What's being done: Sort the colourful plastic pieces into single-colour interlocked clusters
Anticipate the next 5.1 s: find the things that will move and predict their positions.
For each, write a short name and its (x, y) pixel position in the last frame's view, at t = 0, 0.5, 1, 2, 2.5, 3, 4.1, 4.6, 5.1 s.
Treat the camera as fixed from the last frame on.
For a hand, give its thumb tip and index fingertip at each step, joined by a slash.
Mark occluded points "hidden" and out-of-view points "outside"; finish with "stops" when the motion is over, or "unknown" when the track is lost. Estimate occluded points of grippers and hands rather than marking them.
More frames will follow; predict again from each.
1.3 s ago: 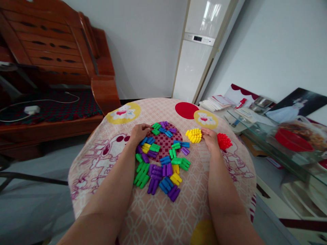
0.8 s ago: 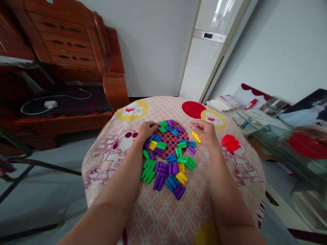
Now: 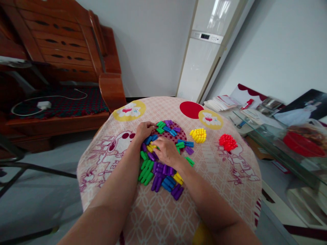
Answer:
yellow plastic piece: (151, 148) (149, 154) (185, 133) (207, 139) (206, 137) hidden hidden hidden hidden
yellow plastic piece: (179, 168) (179, 168) (179, 168) (179, 168) (179, 168) (179, 168) (179, 159) (207, 142) (206, 140)
green plastic piece: (180, 160) (180, 160) (180, 160) (180, 160) (180, 160) (181, 160) (174, 146) stops
right hand: (152, 149)/(149, 148) (152, 153)/(148, 155) (188, 129)/(185, 129) (208, 133)/(206, 137) (209, 132)/(207, 134) (179, 156)/(179, 153) (179, 163)/(180, 162) (212, 144)/(209, 142) (210, 141)/(207, 139)

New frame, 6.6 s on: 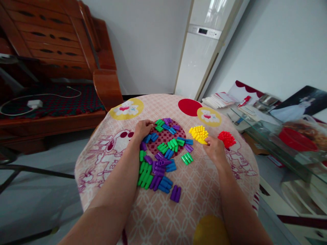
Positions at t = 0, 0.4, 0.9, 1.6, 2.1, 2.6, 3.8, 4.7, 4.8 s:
blue plastic piece: (148, 138) (148, 138) (148, 138) (148, 138) (148, 138) hidden (210, 166) (206, 167) (206, 167)
left hand: (153, 126)/(155, 124) (153, 126)/(155, 124) (153, 126)/(156, 124) (151, 124)/(154, 121) (146, 119)/(150, 116) unknown
right hand: (205, 144)/(203, 143) (201, 144)/(201, 142) (203, 141)/(202, 137) (199, 147)/(197, 149) (215, 164)/(213, 164) (215, 163)/(212, 162) (218, 160)/(214, 162) stops

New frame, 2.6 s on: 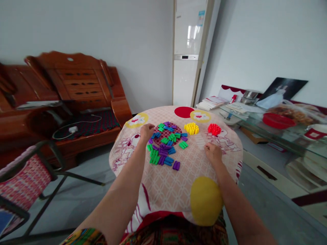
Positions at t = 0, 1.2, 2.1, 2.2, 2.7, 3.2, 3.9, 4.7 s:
blue plastic piece: hidden (200, 148) (198, 149) (198, 149) (198, 149) (198, 149) (210, 143) (219, 142)
blue plastic piece: (157, 135) (157, 135) (158, 135) (158, 135) (186, 132) (212, 141) (223, 141) (222, 141)
right hand: (207, 147)/(205, 148) (208, 144)/(206, 147) (208, 145)/(206, 146) (208, 145)/(206, 146) (207, 143)/(206, 147) (215, 142)/(213, 146) (221, 141)/(221, 141) (226, 139)/(222, 142)

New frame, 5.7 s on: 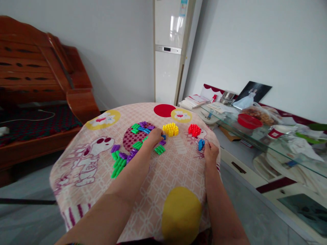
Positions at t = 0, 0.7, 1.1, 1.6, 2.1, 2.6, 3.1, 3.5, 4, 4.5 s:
blue plastic piece: (163, 136) (198, 141) (198, 142) hidden hidden hidden hidden hidden hidden hidden
blue plastic piece: (146, 131) (146, 131) (146, 131) (146, 131) (157, 129) (168, 128) (196, 141) (196, 144) hidden hidden
left hand: (161, 138)/(162, 136) (197, 140)/(196, 140) (200, 139)/(198, 142) (166, 125)/(167, 122) (147, 133)/(148, 131) (167, 129)/(167, 129) (196, 144)/(195, 142) (198, 150)/(198, 145) (148, 126)/(148, 124) (139, 126)/(138, 124)

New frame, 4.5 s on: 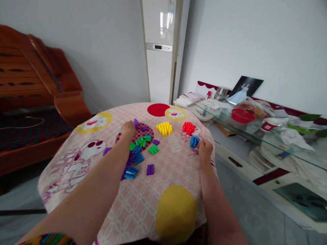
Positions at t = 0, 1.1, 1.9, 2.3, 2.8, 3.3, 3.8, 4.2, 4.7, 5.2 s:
blue plastic piece: (136, 150) (136, 150) (136, 150) (136, 150) (136, 150) (136, 150) (151, 143) (162, 137) (188, 137) (189, 137)
left hand: (132, 127)/(131, 125) (189, 135)/(192, 136) (149, 135)/(149, 134) (182, 138)/(182, 141) (188, 139)/(186, 143) (182, 142)/(181, 140) (138, 150)/(140, 147) (163, 140)/(164, 138) (186, 135)/(185, 134) (187, 132)/(185, 135)

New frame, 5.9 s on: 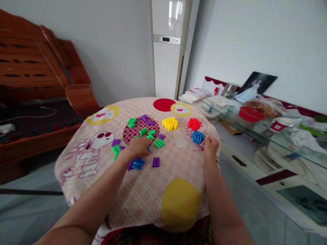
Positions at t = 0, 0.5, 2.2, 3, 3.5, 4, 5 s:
blue plastic piece: (148, 149) (179, 137) hidden hidden hidden hidden hidden
blue plastic piece: (137, 164) hidden (143, 161) (190, 156) (204, 142) (202, 140) hidden
left hand: (147, 152)/(150, 148) (179, 140)/(181, 136) (143, 163)/(148, 158) (185, 154)/(190, 149) (184, 154)/(189, 151) (184, 154)/(188, 152) (163, 166)/(170, 164)
right hand: (207, 136)/(204, 141) (208, 136)/(204, 141) (208, 136)/(204, 141) (194, 153)/(191, 152) (208, 142)/(206, 142) (202, 144)/(202, 138) (196, 150)/(195, 148)

